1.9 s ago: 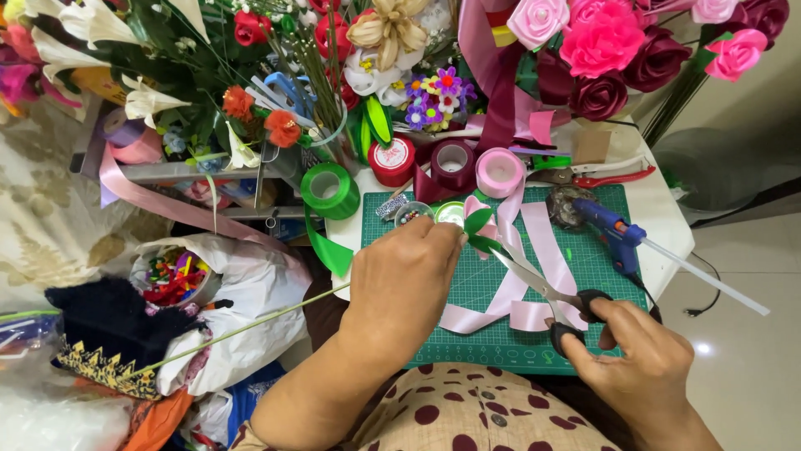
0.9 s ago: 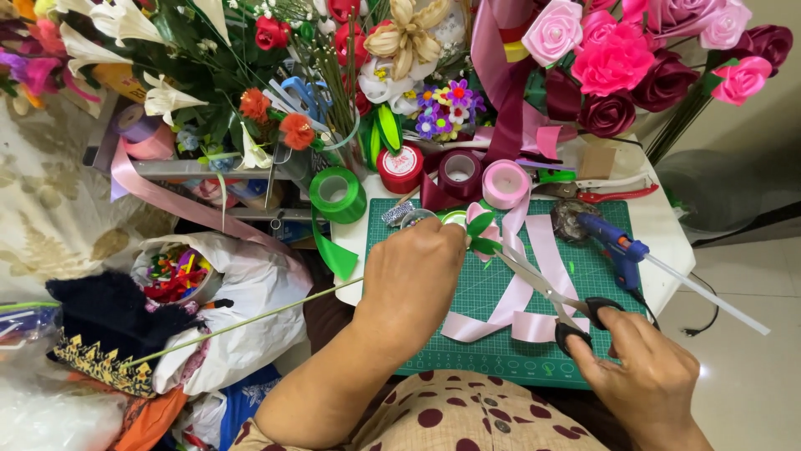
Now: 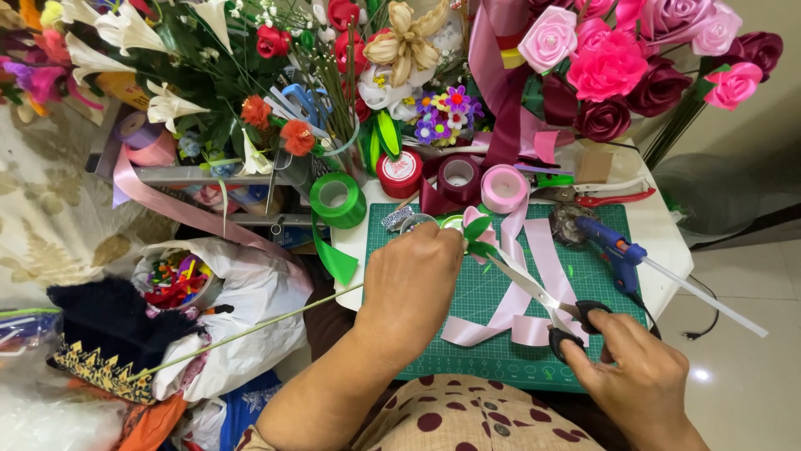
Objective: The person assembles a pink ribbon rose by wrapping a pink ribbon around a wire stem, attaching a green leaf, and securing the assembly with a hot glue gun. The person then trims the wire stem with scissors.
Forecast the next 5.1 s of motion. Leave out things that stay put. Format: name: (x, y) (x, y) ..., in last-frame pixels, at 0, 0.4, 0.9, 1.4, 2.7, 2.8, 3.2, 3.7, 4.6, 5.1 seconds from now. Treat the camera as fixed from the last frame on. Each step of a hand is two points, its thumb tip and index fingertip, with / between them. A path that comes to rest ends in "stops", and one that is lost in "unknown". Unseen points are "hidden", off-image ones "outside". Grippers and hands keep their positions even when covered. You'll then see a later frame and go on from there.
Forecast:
black-handled scissors: (543, 296) (543, 295) (543, 297) (540, 295) (547, 285) (547, 284) (547, 282) (544, 283) (546, 285) (558, 287)
left hand: (437, 260)/(438, 267) (433, 256)/(436, 268) (432, 265)/(437, 268) (441, 259)/(442, 267) (445, 256)/(441, 275) (441, 260)/(440, 278) (444, 258)/(440, 277) (442, 261)/(441, 276) (446, 253)/(440, 274) (452, 250)/(442, 272)
right hand: (571, 332)/(590, 321) (571, 331)/(589, 320) (568, 337)/(584, 323) (570, 336)/(581, 322) (572, 310)/(592, 304) (573, 311)/(591, 302) (568, 310)/(592, 299) (568, 315)/(588, 299) (572, 314)/(587, 303) (586, 315)/(591, 308)

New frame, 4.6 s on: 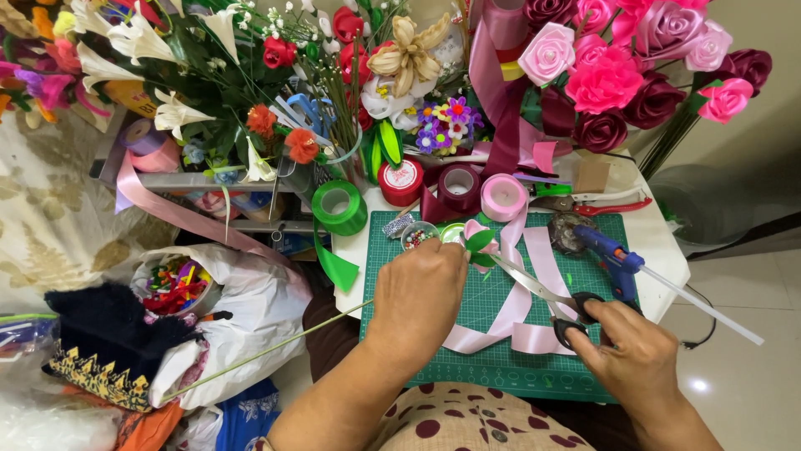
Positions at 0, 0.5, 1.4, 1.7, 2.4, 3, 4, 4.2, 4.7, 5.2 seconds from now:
pink ribbon rose with green leaves and wire stem: (477, 248) (478, 248) (484, 241) (483, 240) (487, 239) (486, 241) (486, 242) (487, 243) (487, 247) (484, 292)
black-handled scissors: (546, 293) (558, 295) (547, 297) (548, 299) (544, 299) (545, 295) (546, 294) (546, 295) (569, 299) (571, 312)
left hand: (448, 261)/(442, 282) (453, 258)/(443, 279) (469, 251)/(456, 268) (468, 252)/(455, 269) (474, 252)/(462, 266) (474, 251)/(462, 267) (477, 256)/(465, 268) (478, 257)/(466, 268) (449, 274)/(455, 273) (459, 279)/(461, 280)
right hand: (571, 322)/(586, 312) (585, 323)/(591, 316) (573, 338)/(583, 319) (570, 339)/(583, 320) (563, 341)/(578, 325) (565, 335)/(581, 322) (567, 333)/(578, 323) (565, 332)/(580, 322) (587, 333)/(601, 317) (600, 338)/(629, 324)

